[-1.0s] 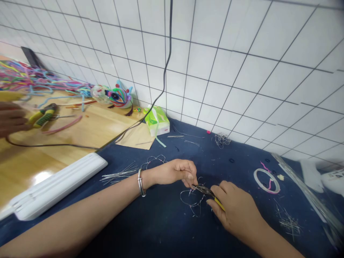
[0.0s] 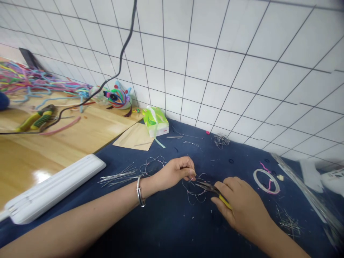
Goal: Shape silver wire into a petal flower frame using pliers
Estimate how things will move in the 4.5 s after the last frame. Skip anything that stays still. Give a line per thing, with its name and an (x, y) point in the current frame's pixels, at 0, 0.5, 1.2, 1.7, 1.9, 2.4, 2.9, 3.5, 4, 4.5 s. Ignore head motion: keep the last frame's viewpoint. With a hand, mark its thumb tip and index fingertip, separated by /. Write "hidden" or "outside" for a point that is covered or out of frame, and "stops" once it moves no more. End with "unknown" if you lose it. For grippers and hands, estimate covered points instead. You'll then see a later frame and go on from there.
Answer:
yellow-handled needle-nose pliers: (215, 191) (224, 182) (214, 193) (213, 194) (213, 195) (212, 194) (211, 191) (210, 192) stops
silver wire petal flower frame: (195, 189) (196, 190) (193, 201) (192, 202) (191, 202) (190, 203) (188, 201) stops
left hand: (195, 170)/(195, 173) (195, 173)/(196, 177) (196, 184)/(195, 184) (196, 186)/(195, 187) (196, 186)/(194, 187) (196, 184)/(194, 186) (195, 181)/(194, 182) stops
right hand: (217, 196)/(217, 187) (224, 190)/(222, 180) (216, 199)/(213, 195) (215, 201)/(211, 197) (215, 200)/(211, 197) (213, 197)/(210, 199) (211, 195)/(209, 197) (210, 195)/(208, 198) stops

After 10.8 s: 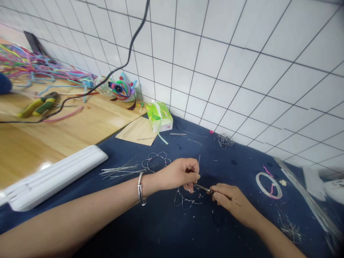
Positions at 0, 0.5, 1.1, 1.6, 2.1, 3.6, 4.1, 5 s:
yellow-handled needle-nose pliers: (211, 191) (211, 192) (211, 193) (212, 192) (212, 192) (211, 192) (209, 184) (206, 184)
silver wire petal flower frame: (188, 196) (188, 197) (187, 200) (187, 197) (188, 198) (186, 199) (186, 185) (181, 190)
left hand: (201, 177)/(197, 177) (200, 178)/(197, 178) (200, 177)/(196, 178) (200, 177)/(197, 178) (200, 178)/(197, 179) (200, 176)/(197, 177) (198, 169)/(194, 171) (195, 169)/(192, 171)
right hand: (214, 193)/(214, 203) (214, 194)/(216, 204) (214, 194)/(216, 204) (215, 193)/(214, 204) (215, 193)/(211, 202) (213, 193)/(210, 202) (212, 185)/(208, 191) (207, 185)/(203, 189)

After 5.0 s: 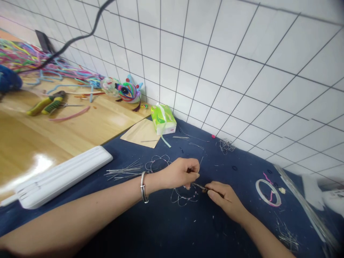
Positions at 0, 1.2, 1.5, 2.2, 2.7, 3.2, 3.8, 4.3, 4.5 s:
yellow-handled needle-nose pliers: (208, 190) (212, 194) (212, 195) (214, 194) (214, 192) (214, 193) (223, 188) (219, 191) (219, 191)
silver wire petal flower frame: (184, 195) (192, 191) (192, 191) (191, 191) (192, 192) (193, 193) (198, 186) (201, 189) (203, 188)
left hand: (198, 175)/(195, 177) (203, 178)/(199, 180) (203, 179)/(198, 180) (202, 175)/(198, 177) (203, 177)/(199, 179) (204, 179)/(202, 183) (202, 174)/(199, 178) (203, 176)/(201, 182) (204, 177)/(202, 184)
right hand: (209, 191)/(205, 195) (214, 196)/(208, 197) (213, 200)/(207, 196) (215, 198)/(209, 194) (215, 196)/(210, 194) (215, 199)/(210, 194) (224, 195)/(220, 185) (223, 198)/(218, 187) (223, 198)/(218, 187)

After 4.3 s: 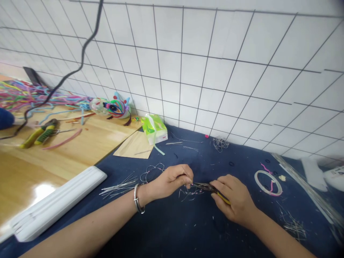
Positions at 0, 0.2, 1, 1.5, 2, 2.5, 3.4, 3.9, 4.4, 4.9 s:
yellow-handled needle-nose pliers: (212, 189) (212, 190) (214, 191) (213, 195) (212, 196) (213, 195) stops
left hand: (191, 178)/(191, 184) (192, 179)/(192, 186) (192, 180)/(190, 186) (192, 184)/(192, 191) (193, 186)/(191, 193) (191, 185)/(192, 191) (192, 181)/(192, 190) stops
right hand: (216, 196)/(211, 185) (216, 196)/(211, 186) (217, 197)/(211, 188) (217, 201)/(212, 191) (218, 203)/(213, 193) (218, 200)/(214, 192) (218, 200)/(214, 188) stops

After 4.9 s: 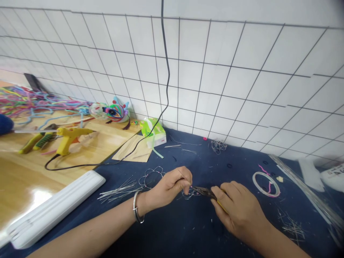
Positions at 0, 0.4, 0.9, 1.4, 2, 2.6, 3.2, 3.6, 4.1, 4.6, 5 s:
yellow-handled needle-nose pliers: (211, 194) (211, 194) (214, 193) (212, 194) (212, 194) (212, 196) (210, 197) (208, 200) (206, 201) (211, 191) (211, 190)
silver wire petal flower frame: (190, 191) (190, 192) (188, 191) (189, 197) (190, 199) (194, 195) (193, 196) (192, 200) (190, 198) (192, 185) (194, 183)
left hand: (189, 181)/(188, 190) (188, 179)/(187, 183) (187, 179)/(187, 184) (188, 182)/(187, 187) (188, 184)/(188, 191) (187, 186)/(189, 194) (191, 184)/(192, 191) (191, 188)/(191, 193) (192, 190)/(192, 194) (197, 192)/(195, 179) (193, 184)/(194, 184)
right hand: (217, 202)/(213, 190) (217, 202)/(212, 190) (219, 200)/(213, 189) (217, 200)/(212, 190) (217, 200)/(212, 191) (217, 203)/(212, 193) (216, 204)/(212, 193) (213, 206)/(210, 196) (212, 206)/(209, 201) (216, 197)/(212, 193) (215, 195)/(212, 193)

